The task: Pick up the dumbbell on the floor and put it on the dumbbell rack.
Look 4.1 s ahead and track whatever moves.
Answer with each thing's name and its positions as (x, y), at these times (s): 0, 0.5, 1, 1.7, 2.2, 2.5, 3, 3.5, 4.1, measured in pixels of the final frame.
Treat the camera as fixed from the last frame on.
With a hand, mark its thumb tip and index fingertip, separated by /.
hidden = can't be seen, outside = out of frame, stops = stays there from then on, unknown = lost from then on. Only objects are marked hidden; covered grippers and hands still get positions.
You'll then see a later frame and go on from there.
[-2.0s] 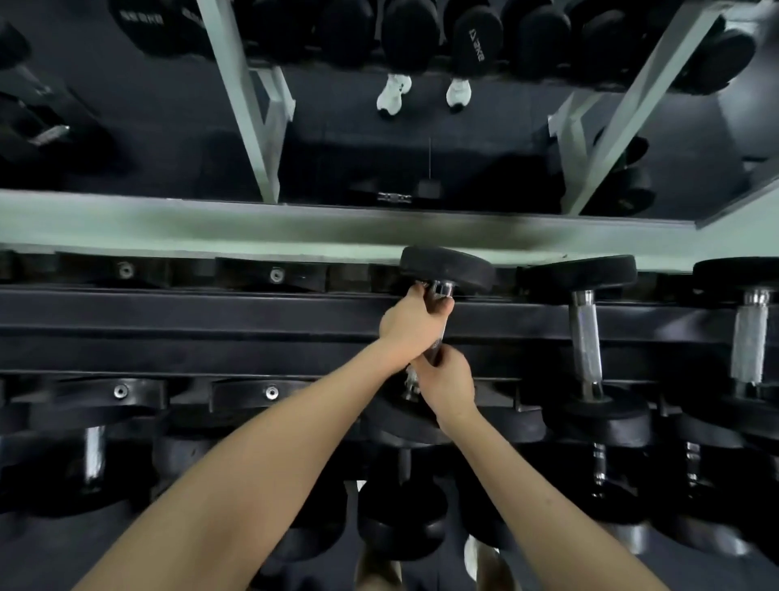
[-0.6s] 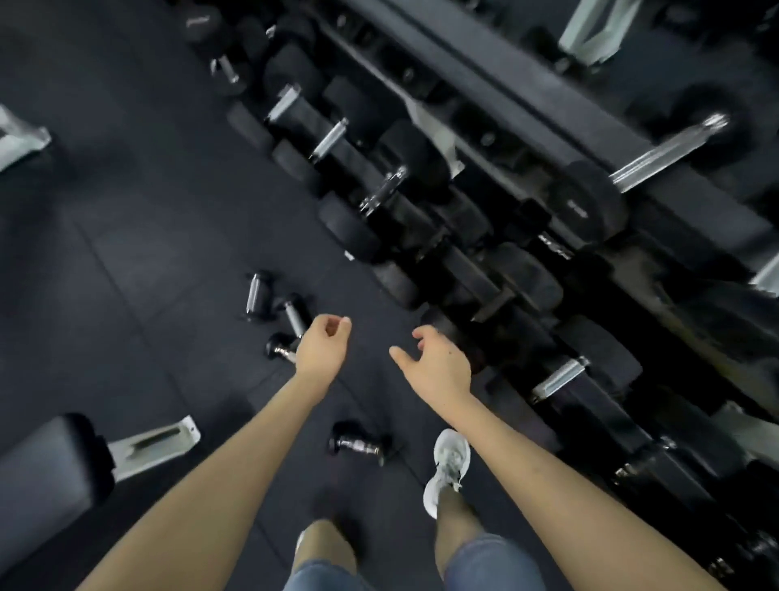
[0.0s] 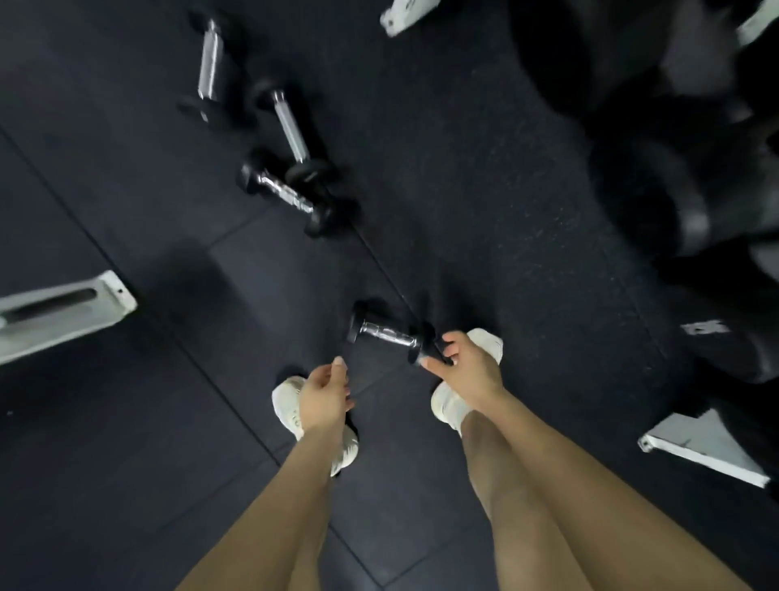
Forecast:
small black dumbbell with contoured chrome handle: (389, 334) (386, 332) (389, 320) outside hidden hidden hidden hidden hidden
left hand: (340, 361)/(348, 372) (373, 332)/(369, 336) (385, 313)/(383, 311) outside unknown
right hand: (417, 361)/(440, 340) (382, 345)/(392, 321) (382, 334)/(400, 333) outside unknown

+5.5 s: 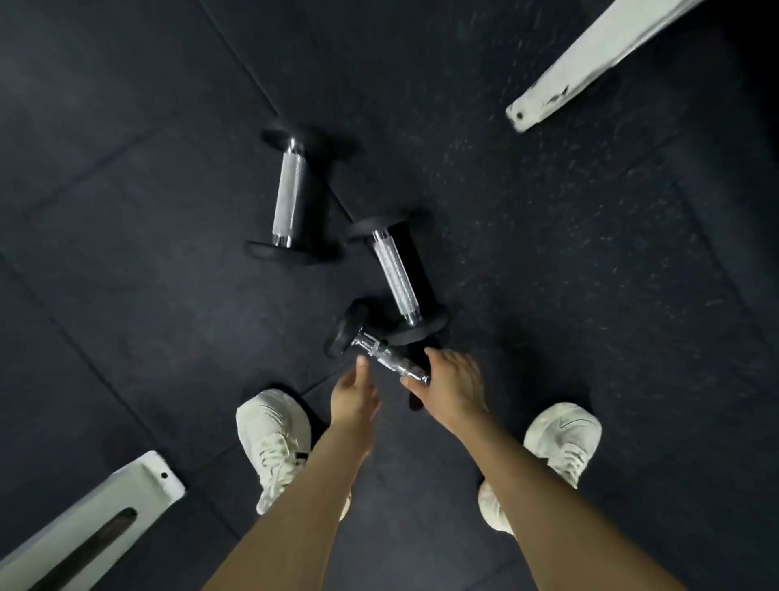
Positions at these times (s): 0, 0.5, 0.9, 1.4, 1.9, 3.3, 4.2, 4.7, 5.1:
small black dumbbell with contoured chrome handle: (389, 357) (391, 368) (456, 502) hidden hidden hidden hidden hidden hidden
left hand: (364, 356)/(377, 371) (374, 340)/(388, 348) (424, 424)/(450, 453) unknown
right hand: (402, 374)/(425, 350) (402, 383)/(409, 382) (469, 561)/(497, 539) unknown

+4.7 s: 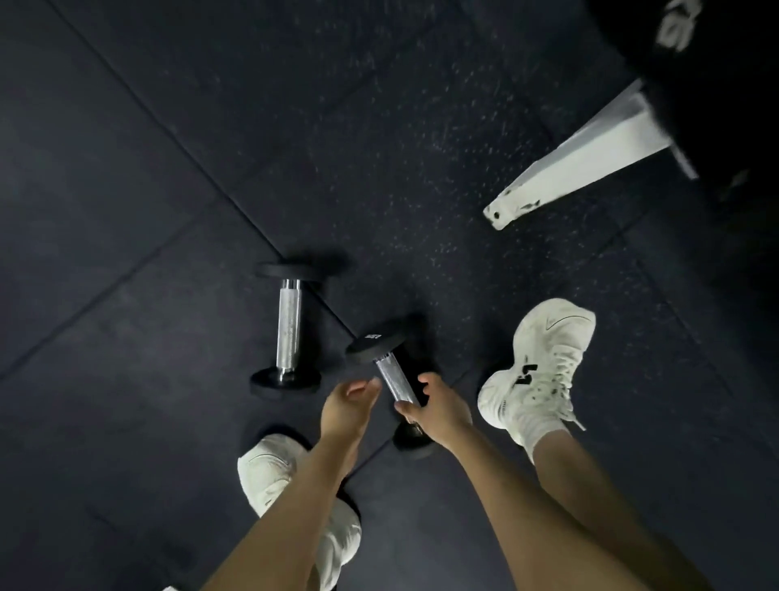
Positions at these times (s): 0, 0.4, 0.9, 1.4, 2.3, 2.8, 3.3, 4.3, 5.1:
thin-plated black dumbbell with chrome handle: (397, 384) (398, 386) (400, 430) hidden hidden hidden hidden hidden hidden
left hand: (378, 378)/(373, 383) (393, 364)/(395, 364) (408, 375)/(398, 370) unknown
right hand: (394, 401)/(419, 377) (388, 408)/(398, 403) (380, 477)/(397, 456) unknown

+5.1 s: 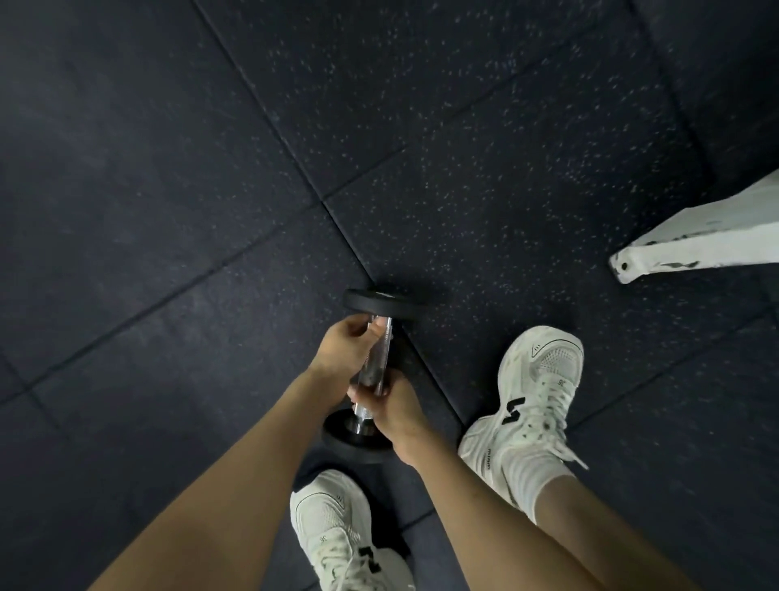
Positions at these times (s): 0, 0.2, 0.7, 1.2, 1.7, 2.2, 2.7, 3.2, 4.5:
thin-plated black dumbbell with chrome handle: (372, 369) (387, 384) hidden hidden hidden hidden hidden hidden hidden
left hand: (387, 316)/(386, 325) (393, 315)/(402, 332) unknown
right hand: (345, 392)/(360, 383) (355, 411)/(384, 384) unknown

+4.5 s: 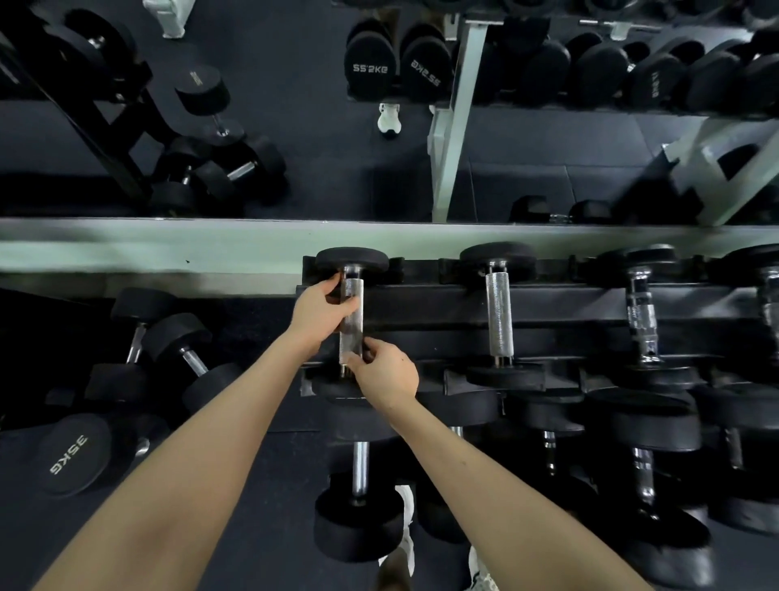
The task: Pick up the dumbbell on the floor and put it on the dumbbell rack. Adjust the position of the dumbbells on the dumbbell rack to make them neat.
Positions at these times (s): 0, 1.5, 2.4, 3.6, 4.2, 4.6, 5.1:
left hand: (357, 300)/(342, 274) outside outside outside outside outside outside
right hand: (350, 348)/(357, 342) outside outside outside outside outside outside

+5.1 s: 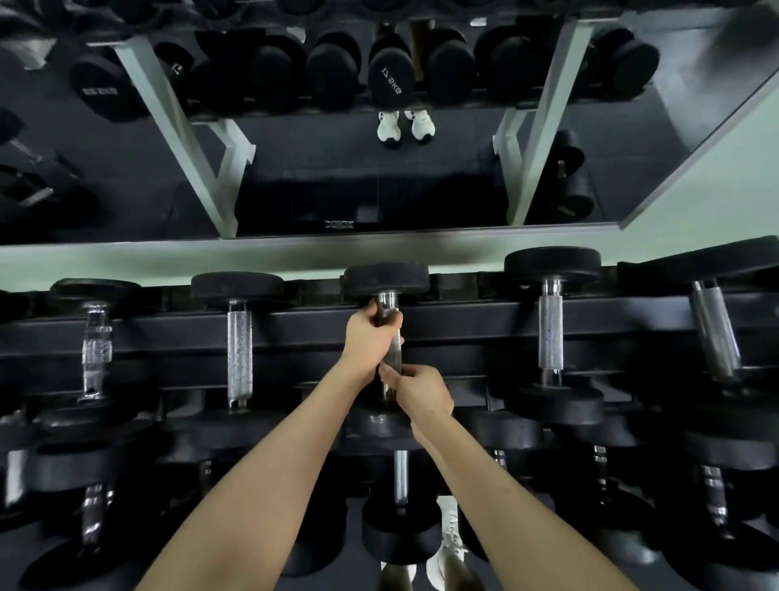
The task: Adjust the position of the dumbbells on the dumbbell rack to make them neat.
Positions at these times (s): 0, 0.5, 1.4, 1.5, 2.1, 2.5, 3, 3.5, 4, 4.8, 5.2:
large black dumbbell with chrome handle: (717, 331) (717, 331) (717, 331) (717, 331) (717, 331) (717, 331) (717, 331) (714, 334) (711, 340) (750, 341) (750, 341)
left hand: (398, 316)/(396, 308) (400, 316)/(394, 306) (538, 383)/(530, 382) (537, 387)/(533, 381) (540, 397)/(534, 392) (518, 389)/(512, 384) (660, 335)/(663, 348) (715, 293)/(698, 290) (719, 297)/(705, 300) (778, 299)/(755, 286) outside
right hand: (382, 360)/(386, 376) (379, 365)/(382, 374) (543, 308)/(535, 310) (544, 309)/(534, 306) (537, 320)/(528, 315) (598, 336)/(593, 326) outside (707, 360)/(702, 362) (700, 356)/(678, 362) outside outside

